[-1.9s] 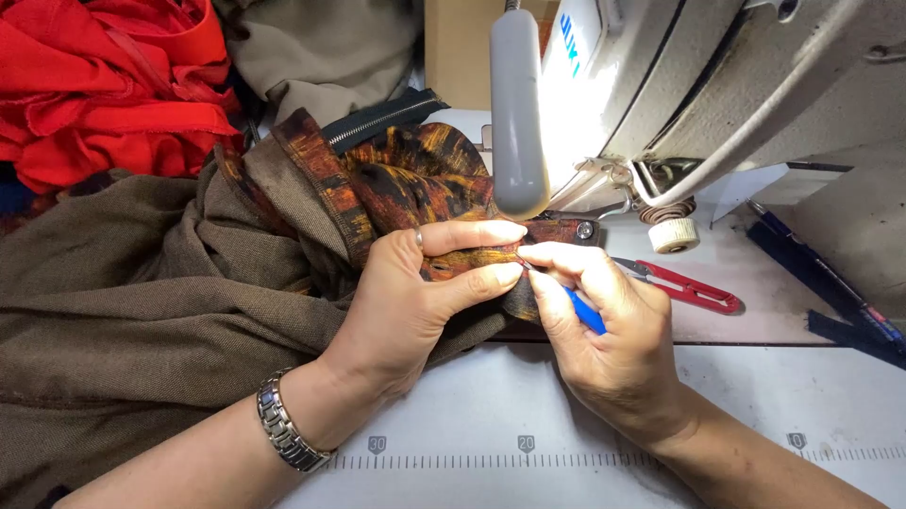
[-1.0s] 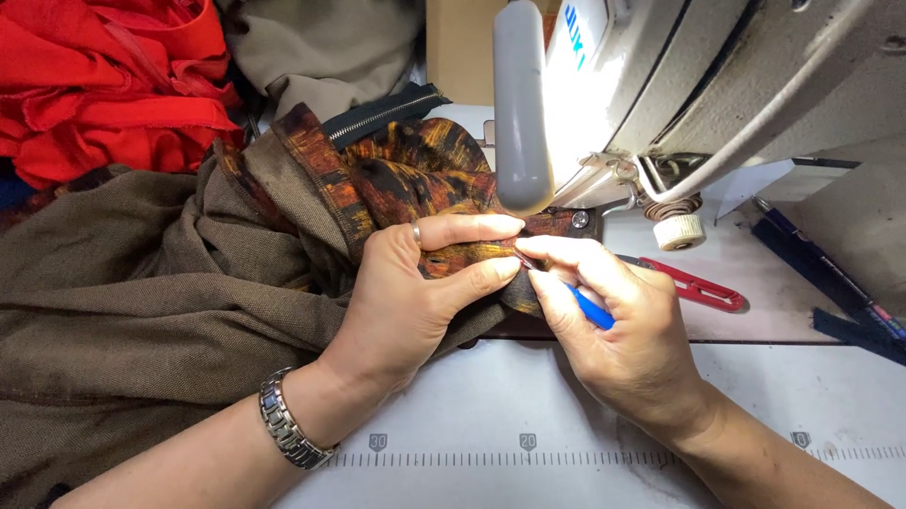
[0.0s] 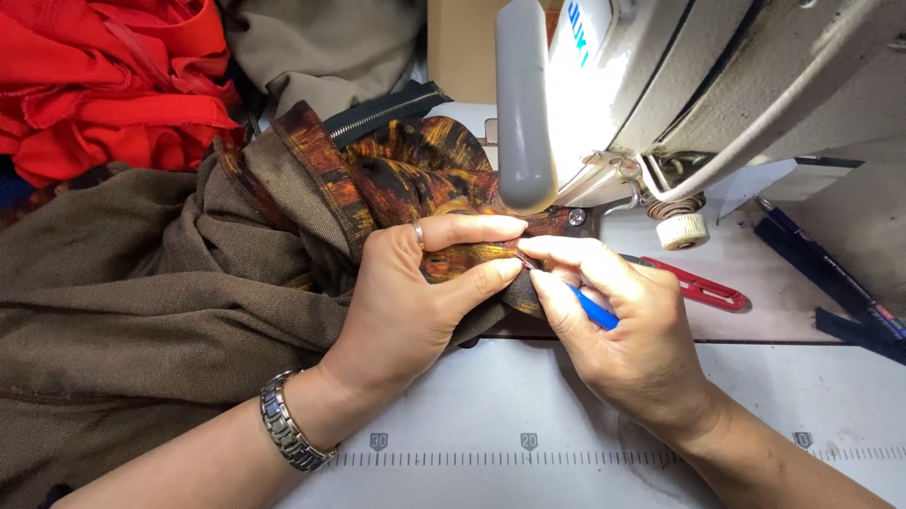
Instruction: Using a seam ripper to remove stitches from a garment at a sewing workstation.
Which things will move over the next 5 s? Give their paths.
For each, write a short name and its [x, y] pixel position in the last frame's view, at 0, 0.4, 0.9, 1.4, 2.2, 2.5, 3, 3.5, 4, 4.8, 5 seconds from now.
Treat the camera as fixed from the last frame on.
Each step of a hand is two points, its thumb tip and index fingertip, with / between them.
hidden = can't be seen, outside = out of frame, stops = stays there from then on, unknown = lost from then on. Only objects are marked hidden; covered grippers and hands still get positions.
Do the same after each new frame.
blue seam ripper: [583, 301] [582, 301] [580, 298] [582, 273] [607, 250] [613, 243] [617, 287] [590, 296] [578, 295] stops
left hand: [519, 261]/[523, 232] [514, 264]/[522, 234] [520, 264]/[522, 232] [468, 284]/[509, 209] [492, 226]/[518, 240] [508, 263]/[505, 201] [482, 231]/[505, 220] [499, 252]/[508, 218] [484, 238]/[512, 219] [489, 244]/[524, 226] [494, 243]/[522, 224]
right hand: [538, 279]/[525, 245] [539, 279]/[523, 247] [539, 274]/[525, 249] [539, 276]/[539, 254] [555, 249]/[574, 259] [563, 243]/[574, 246] [561, 250]/[555, 245] [545, 273]/[542, 252] [529, 275]/[521, 253] stops

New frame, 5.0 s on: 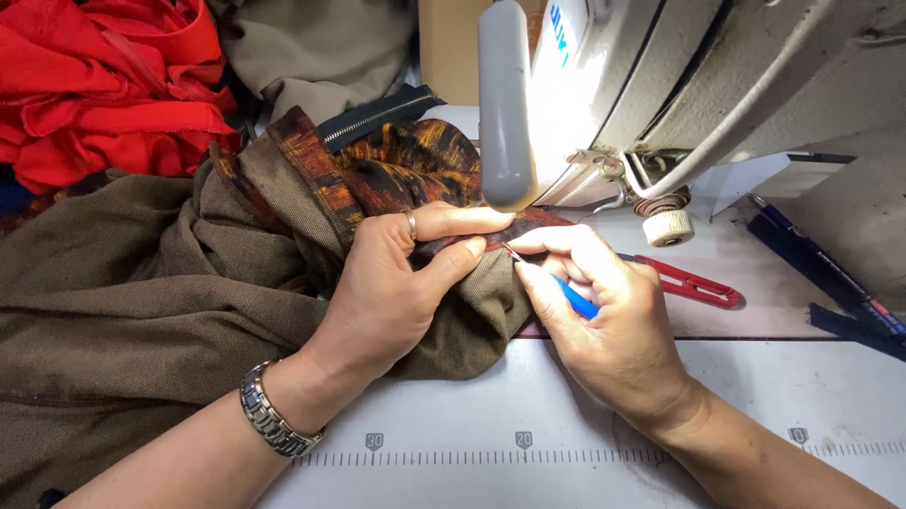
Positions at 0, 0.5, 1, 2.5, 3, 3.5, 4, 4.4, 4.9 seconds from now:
left hand: [484, 242]/[511, 223] [500, 250]/[511, 224] [491, 251]/[510, 226] [504, 259]/[511, 228] stops

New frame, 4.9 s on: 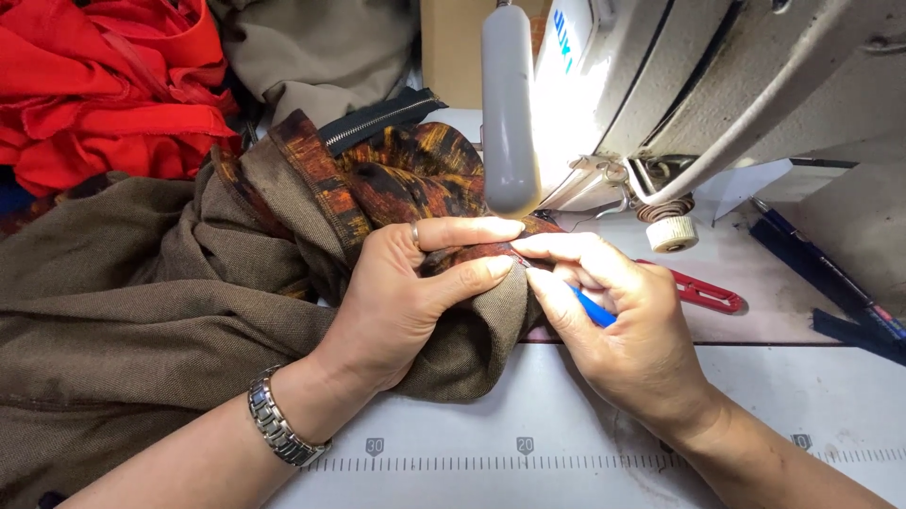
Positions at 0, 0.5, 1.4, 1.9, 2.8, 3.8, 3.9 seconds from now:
right hand: [533, 281]/[515, 251] [535, 282]/[514, 250] [530, 278]/[524, 256] [529, 279]/[519, 252] [530, 276]/[527, 256] [537, 259]/[530, 256] [533, 261]/[528, 251]

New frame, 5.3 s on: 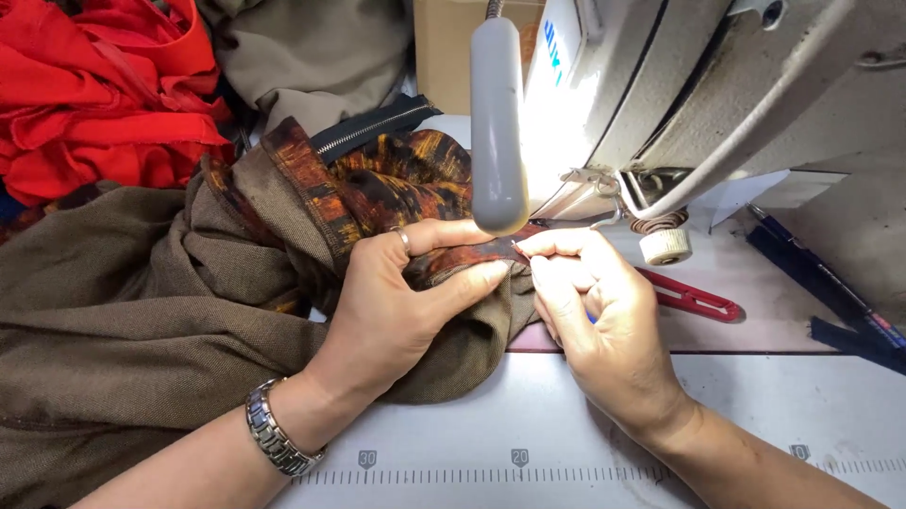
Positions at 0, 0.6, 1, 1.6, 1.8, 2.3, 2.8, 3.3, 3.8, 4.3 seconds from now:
blue seam ripper: [589, 317] [573, 313] [570, 314] [570, 313] [565, 298] [555, 307] [578, 324] [573, 325] [572, 326] [589, 329]
brown garment with orange patterned trim: [260, 271] [261, 272] [261, 272] [260, 273] [259, 273] [246, 284] stops
left hand: [500, 269]/[497, 240] [494, 266]/[493, 232] [491, 265]/[490, 233] [488, 269]/[494, 235] [499, 288]/[514, 260] [462, 269]/[469, 264] [477, 279]/[481, 290] [478, 281]/[478, 293] stops
right hand: [541, 269]/[525, 255] [523, 282]/[510, 260] [523, 286]/[506, 262] [519, 283]/[506, 265] [519, 287]/[521, 237] [515, 304]/[510, 284] [526, 294]/[504, 262] [523, 296]/[503, 270] [523, 295]/[501, 270] [535, 292]/[512, 270]

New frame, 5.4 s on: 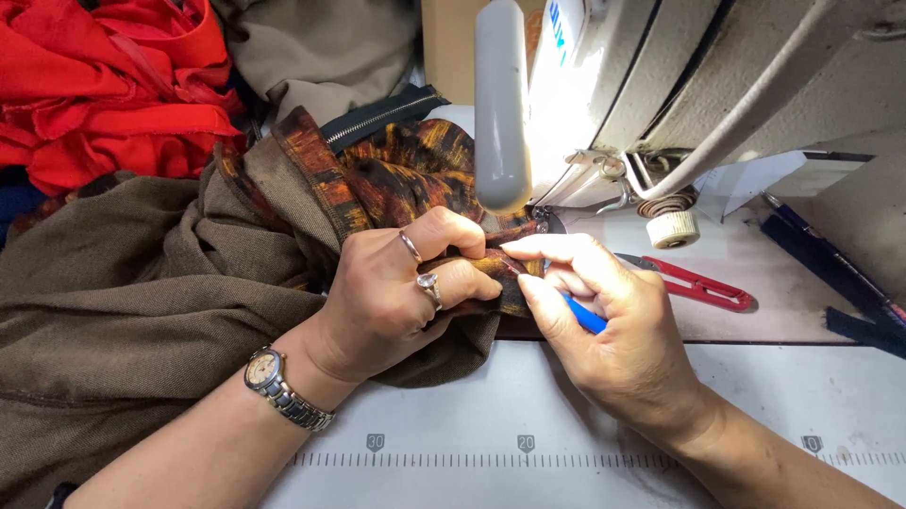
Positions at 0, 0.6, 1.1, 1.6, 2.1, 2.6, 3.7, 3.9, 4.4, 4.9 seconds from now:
blue seam ripper: [578, 310] [585, 311] [586, 311] [587, 311] [590, 308] [592, 307] [579, 313] [585, 316] [605, 313] [600, 310]
left hand: [487, 270]/[491, 284] [488, 266]/[489, 282] [487, 270]/[485, 286] [484, 270]/[482, 293] [485, 266]/[484, 294] [480, 266]/[484, 292] [464, 266]/[487, 296] [497, 279]/[491, 298] [471, 261]/[484, 290] [469, 288]/[503, 255]
right hand: [528, 281]/[510, 253] [539, 276]/[512, 256] [538, 277]/[514, 254] [541, 277]/[517, 258] [544, 273]/[517, 257] [546, 274]/[520, 255] [532, 282]/[512, 256] [532, 282]/[509, 257] [547, 278]/[524, 248] [547, 272]/[520, 246]

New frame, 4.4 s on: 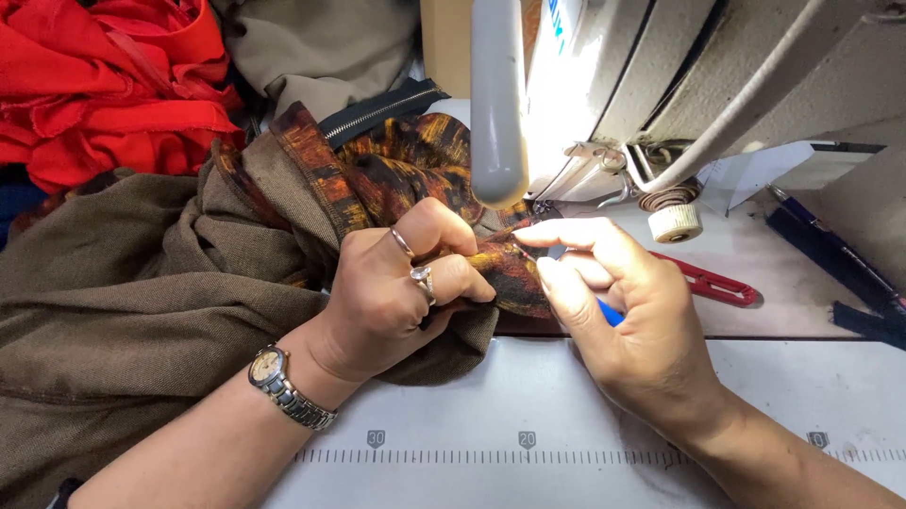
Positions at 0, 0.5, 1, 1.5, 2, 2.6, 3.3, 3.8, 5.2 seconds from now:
blue seam ripper: [606, 310] [601, 307] [598, 312] [591, 314] [583, 315] [580, 317] [581, 317] [589, 309] [593, 313]
left hand: [469, 258]/[483, 286] [466, 284]/[502, 251] [464, 255]/[493, 270] [462, 257]/[477, 288] [463, 253]/[477, 289] [466, 257]/[476, 293] [468, 258]/[476, 293] [474, 263]/[483, 297] [443, 241]/[466, 250]
right hand: [547, 274]/[524, 244] [547, 268]/[519, 242] [542, 275]/[517, 251] [538, 279]/[512, 254] [528, 287]/[510, 253] [527, 287]/[504, 250] [526, 286]/[507, 254] [538, 275]/[513, 254] [544, 289]/[519, 289]

